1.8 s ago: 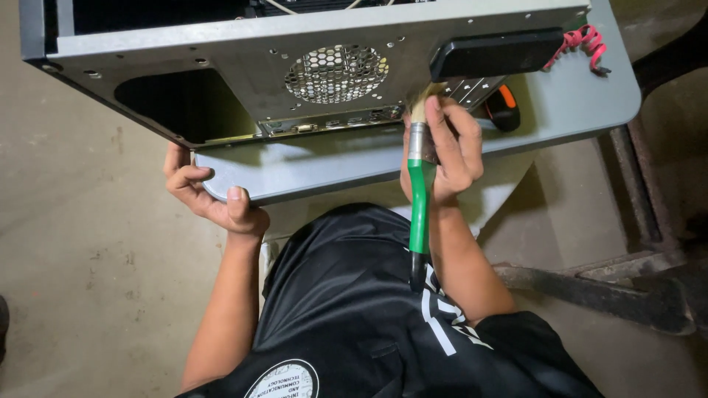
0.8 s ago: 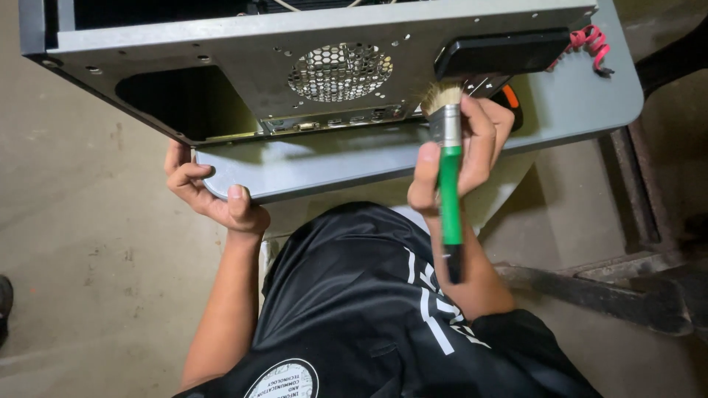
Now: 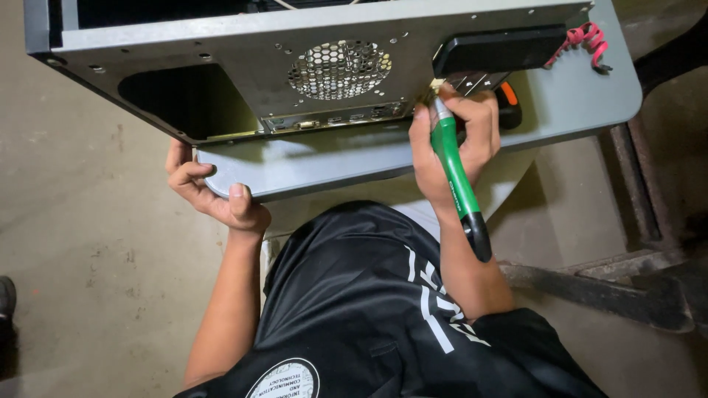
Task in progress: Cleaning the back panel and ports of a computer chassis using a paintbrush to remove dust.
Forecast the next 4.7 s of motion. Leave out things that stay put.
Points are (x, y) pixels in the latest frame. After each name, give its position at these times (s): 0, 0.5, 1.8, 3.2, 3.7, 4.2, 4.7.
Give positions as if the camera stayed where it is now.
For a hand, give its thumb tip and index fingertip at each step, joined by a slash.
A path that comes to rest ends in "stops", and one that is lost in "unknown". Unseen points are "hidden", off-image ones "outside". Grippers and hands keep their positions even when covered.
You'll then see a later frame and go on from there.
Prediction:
green-handled paintbrush: (451, 161) (543, 195) (436, 160) (539, 162) (434, 162) (491, 179) (561, 163)
right hand: (422, 106)/(446, 109) (474, 163)/(488, 138) (419, 124)/(464, 107) (532, 120)/(580, 74) (417, 123)/(458, 101) (437, 150)/(436, 123) (540, 116)/(598, 77)

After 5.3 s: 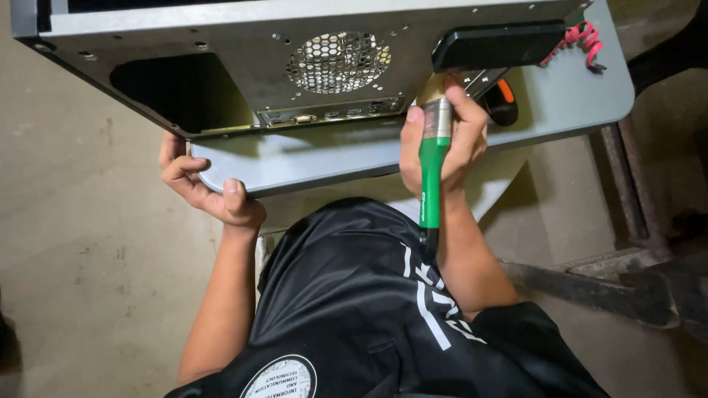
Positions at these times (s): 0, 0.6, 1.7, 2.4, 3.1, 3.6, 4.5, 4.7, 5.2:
green-handled paintbrush: (433, 161) (596, 185) (436, 168) (591, 156) (445, 163) (513, 180) (496, 153) (455, 162) (444, 164)
right hand: (415, 115)/(451, 94) (592, 145)/(605, 92) (414, 114)/(439, 99) (575, 106)/(612, 68) (424, 116)/(446, 103) (439, 145)/(434, 125) (473, 116)/(499, 90) (430, 119)/(457, 99) (424, 114)/(436, 108)

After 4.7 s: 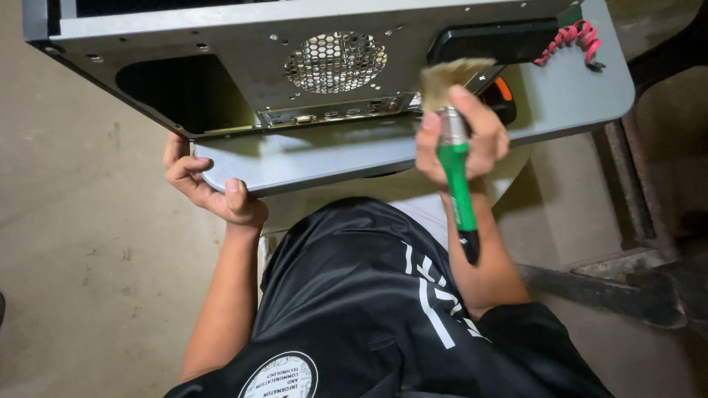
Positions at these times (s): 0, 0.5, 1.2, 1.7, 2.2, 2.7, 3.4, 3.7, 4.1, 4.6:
green-handled paintbrush: (454, 158) (442, 161) (596, 142) (460, 158) (453, 157) (591, 149) (475, 160) (529, 180) (471, 157) (493, 157)
right hand: (428, 116)/(454, 96) (422, 111)/(434, 105) (578, 100)/(604, 64) (435, 121)/(459, 97) (426, 110)/(444, 100) (559, 118)/(579, 83) (459, 110)/(480, 91) (505, 132)/(524, 108) (454, 116)/(477, 95) (446, 114)/(447, 99)

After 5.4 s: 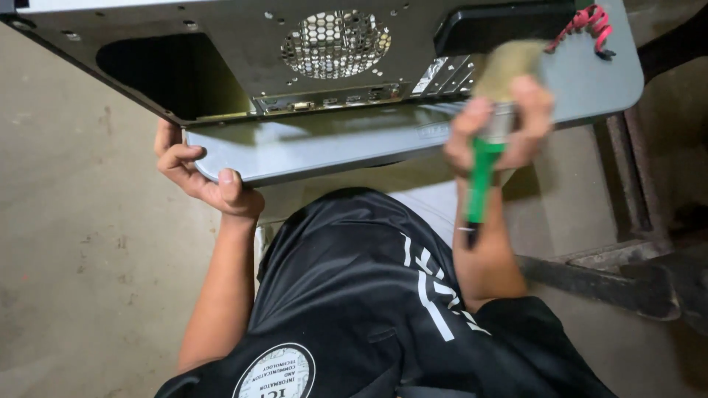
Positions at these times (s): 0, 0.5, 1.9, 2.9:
green-handled paintbrush: (490, 144) (471, 154) (497, 150) (540, 145)
right hand: (488, 103)/(519, 92) (445, 101)/(477, 76) (486, 109)/(526, 80) (453, 136)/(451, 114)

